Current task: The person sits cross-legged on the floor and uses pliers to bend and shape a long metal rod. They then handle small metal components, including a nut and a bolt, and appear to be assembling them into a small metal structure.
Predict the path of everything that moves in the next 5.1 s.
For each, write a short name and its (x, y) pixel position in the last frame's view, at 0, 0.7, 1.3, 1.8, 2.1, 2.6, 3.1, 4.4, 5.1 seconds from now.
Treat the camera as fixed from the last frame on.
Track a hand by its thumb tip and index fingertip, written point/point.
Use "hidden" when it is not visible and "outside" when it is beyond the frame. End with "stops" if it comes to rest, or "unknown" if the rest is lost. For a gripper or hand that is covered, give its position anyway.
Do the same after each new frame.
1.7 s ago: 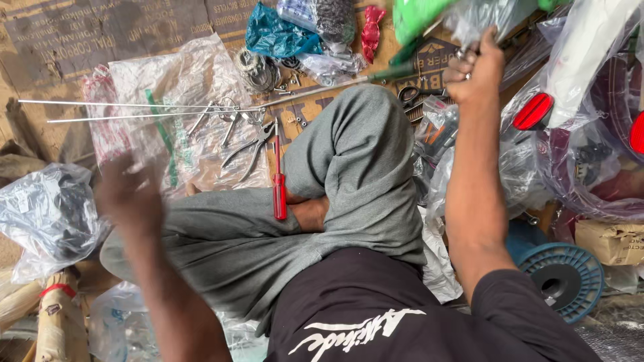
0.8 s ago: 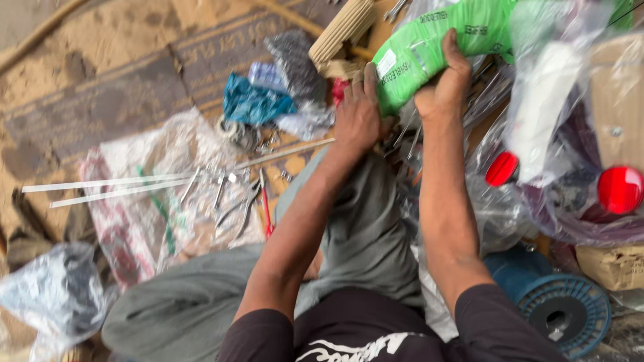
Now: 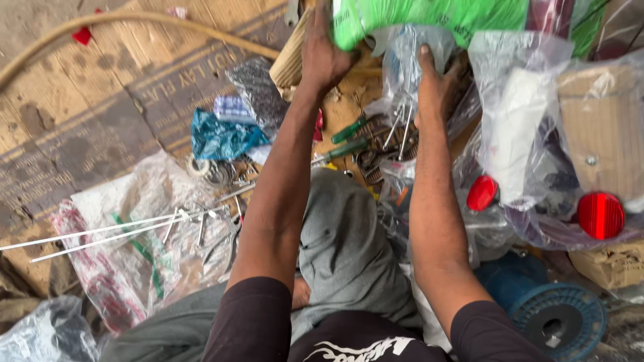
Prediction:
green-wrapped bicycle wheel: (433, 14) (462, 16) (330, 112) stops
clear plastic bag with blue print: (415, 65) (391, 107) (321, 224) (164, 285) (175, 282) (150, 299) (150, 295) (182, 267) (170, 283)
left hand: (360, 42)/(332, 0) (400, 53)/(378, 3) (290, 225)/(287, 209) (148, 306)/(142, 293) (137, 300)/(122, 305) (197, 314)/(176, 298) (118, 313)/(117, 311) (110, 277)/(111, 279) (68, 309)/(72, 308)
right hand: (418, 55)/(463, 52) (400, 87)/(397, 76) (318, 304)/(319, 254) (184, 319)/(181, 274) (226, 264)/(226, 247) (226, 317)/(214, 298) (232, 272)/(214, 262) (239, 258)/(224, 250) (228, 282)/(214, 267)

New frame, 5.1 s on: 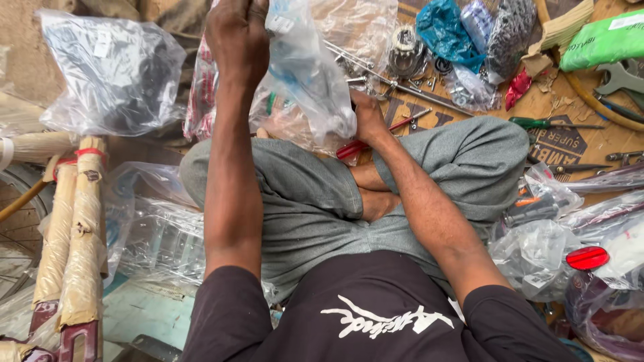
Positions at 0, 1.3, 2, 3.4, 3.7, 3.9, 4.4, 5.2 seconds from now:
clear plastic bag with blue print: (304, 70) (291, 83) (304, 35) (235, 39) (263, 64) (279, 62) (372, 87) (132, 186)
left hand: outside (354, 152)/(338, 155) (273, 81)/(268, 71) (268, 70)/(272, 87) (255, 80)/(260, 75) (276, 93)/(279, 81) (325, 119)/(318, 92) (147, 211)/(140, 212)
right hand: (334, 118)/(338, 94) (326, 83)/(342, 92) (378, 7)/(367, 17) unknown

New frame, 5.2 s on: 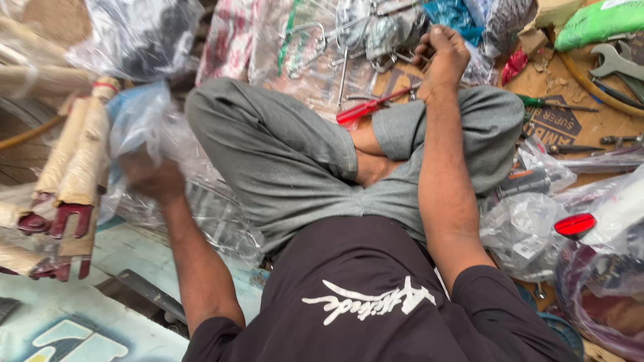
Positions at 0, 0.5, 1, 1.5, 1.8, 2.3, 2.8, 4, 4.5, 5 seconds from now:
clear plastic bag with blue print: (144, 126) (140, 151) hidden hidden hidden hidden hidden hidden hidden hidden
small metal rod linkage with clamp and bolt: (330, 38) (330, 38) (316, 36) (339, 53) (346, 37) (339, 43) (346, 35) (343, 39) (348, 43) (337, 34)
left hand: (154, 146)/(147, 147) (124, 196)/(115, 208) (253, 78)/(249, 78) (340, 37)/(340, 49) (343, 45)/(350, 48) (349, 68)/(348, 64) (347, 51)/(348, 39) (344, 58)/(342, 43) (343, 55)/(342, 42) (340, 41)/(335, 33)
right hand: (435, 32)/(434, 29) (365, 57)/(366, 52) (311, 39)/(315, 49) (338, 64)/(338, 63) (352, 39)/(354, 26) (343, 50)/(345, 25) (357, 36)/(361, 14) (364, 53)/(347, 14) (351, 47)/(355, 40) (370, 29)/(368, 41)

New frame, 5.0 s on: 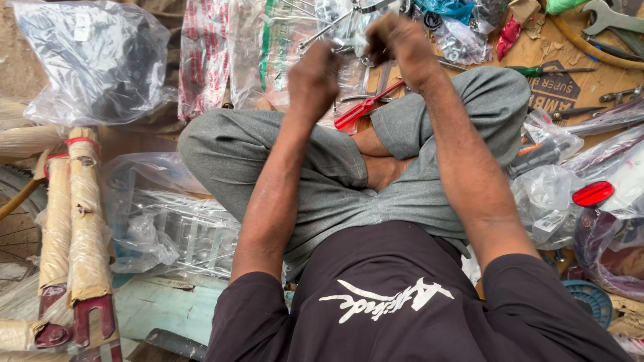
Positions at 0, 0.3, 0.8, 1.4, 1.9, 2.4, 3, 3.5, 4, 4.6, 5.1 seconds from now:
metal pliers: (360, 98) (353, 99) (385, 73) (346, 75) (352, 60) (398, 39) (355, 51) (361, 66) (356, 65) (367, 82) (351, 66)
small metal rod linkage with clamp and bolt: (334, 48) (311, 37) (310, 26) (326, 55) (272, 16) (312, 40) (325, 50) (336, 62) (331, 57) (344, 88) (326, 57)
left hand: (340, 57)/(333, 50) (321, 44)/(315, 44) (323, 34)/(319, 42) (338, 52)/(329, 55) (275, 27)/(282, 18) (329, 54)/(319, 47) (339, 68)/(340, 59) (345, 73)/(344, 67) (343, 60)/(334, 56) (359, 106)/(339, 99) (335, 60)/(325, 65)
right hand: (372, 39)/(369, 50) (360, 98)/(358, 92) (402, 75)/(406, 76) (347, 82)/(355, 90) (364, 76)/(358, 74) (382, 75)/(375, 54) (374, 44)/(363, 21) (387, 83)/(370, 50) (383, 79)/(372, 60) (398, 59)/(360, 41) (390, 74)/(380, 68)

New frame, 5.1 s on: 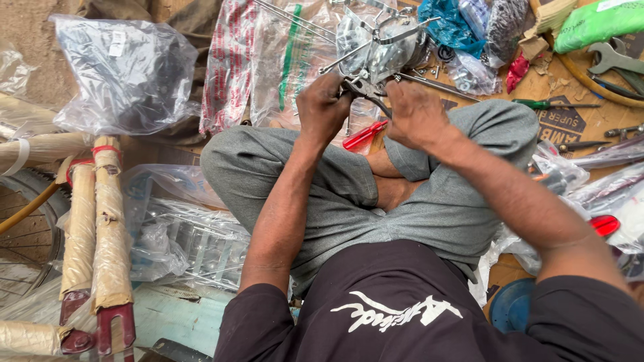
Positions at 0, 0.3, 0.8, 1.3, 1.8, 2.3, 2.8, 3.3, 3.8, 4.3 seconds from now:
metal pliers: (368, 93) (380, 99) (366, 97) (383, 105) (375, 103) (385, 96) (379, 100) (372, 105) (355, 139) (355, 139)
small metal rod linkage with clamp and bolt: (345, 84) (351, 103) (339, 85) (365, 110) (343, 81) (358, 91) (360, 89) (321, 69) stops
left hand: (354, 87)/(345, 91) (368, 116)/(362, 106) (348, 85)/(338, 91) (365, 118)/(370, 125) (361, 105)/(362, 93) (366, 108)/(365, 108) (363, 104)/(358, 97) (322, 73)/(327, 76) (308, 67)/(329, 68) (313, 66)/(332, 68)
right hand: (406, 101)/(397, 95) (410, 86)/(385, 65) (381, 117)/(382, 98) (403, 108)/(395, 91) (375, 127)/(382, 109) (396, 90)/(389, 66) (387, 117)/(389, 102) (372, 129)/(371, 102) (344, 123)/(381, 76) (340, 123)/(378, 70)

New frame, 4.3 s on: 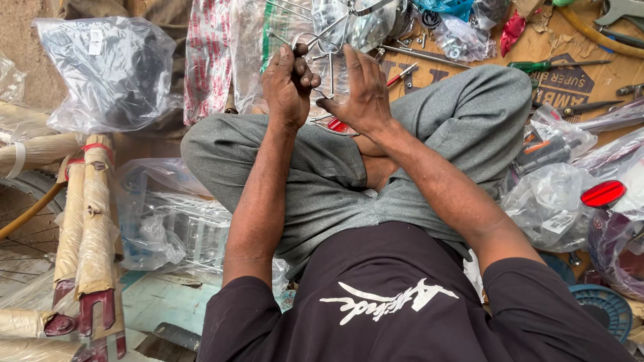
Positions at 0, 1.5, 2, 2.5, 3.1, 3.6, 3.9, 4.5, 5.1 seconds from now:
small metal rod linkage with clamp and bolt: (294, 48) (306, 47) (310, 38) (324, 46) (331, 42) (330, 41) (339, 48) (336, 54) (333, 54)
left hand: (282, 48)/(303, 49) (300, 40)/(313, 47) (308, 48)/(316, 53) (325, 53)/(331, 50) (330, 57)/(332, 51) (331, 56)/(331, 46) (339, 63)/(334, 54) (326, 60)/(338, 61) (325, 64)/(336, 57)
right hand: (319, 106)/(350, 47) outside (342, 57)/(344, 33) (344, 63)/(356, 13) (351, 52)/(356, 14) (342, 68)/(349, 25) (337, 53)/(343, 37) (333, 55)/(338, 49) (325, 53)/(339, 52)

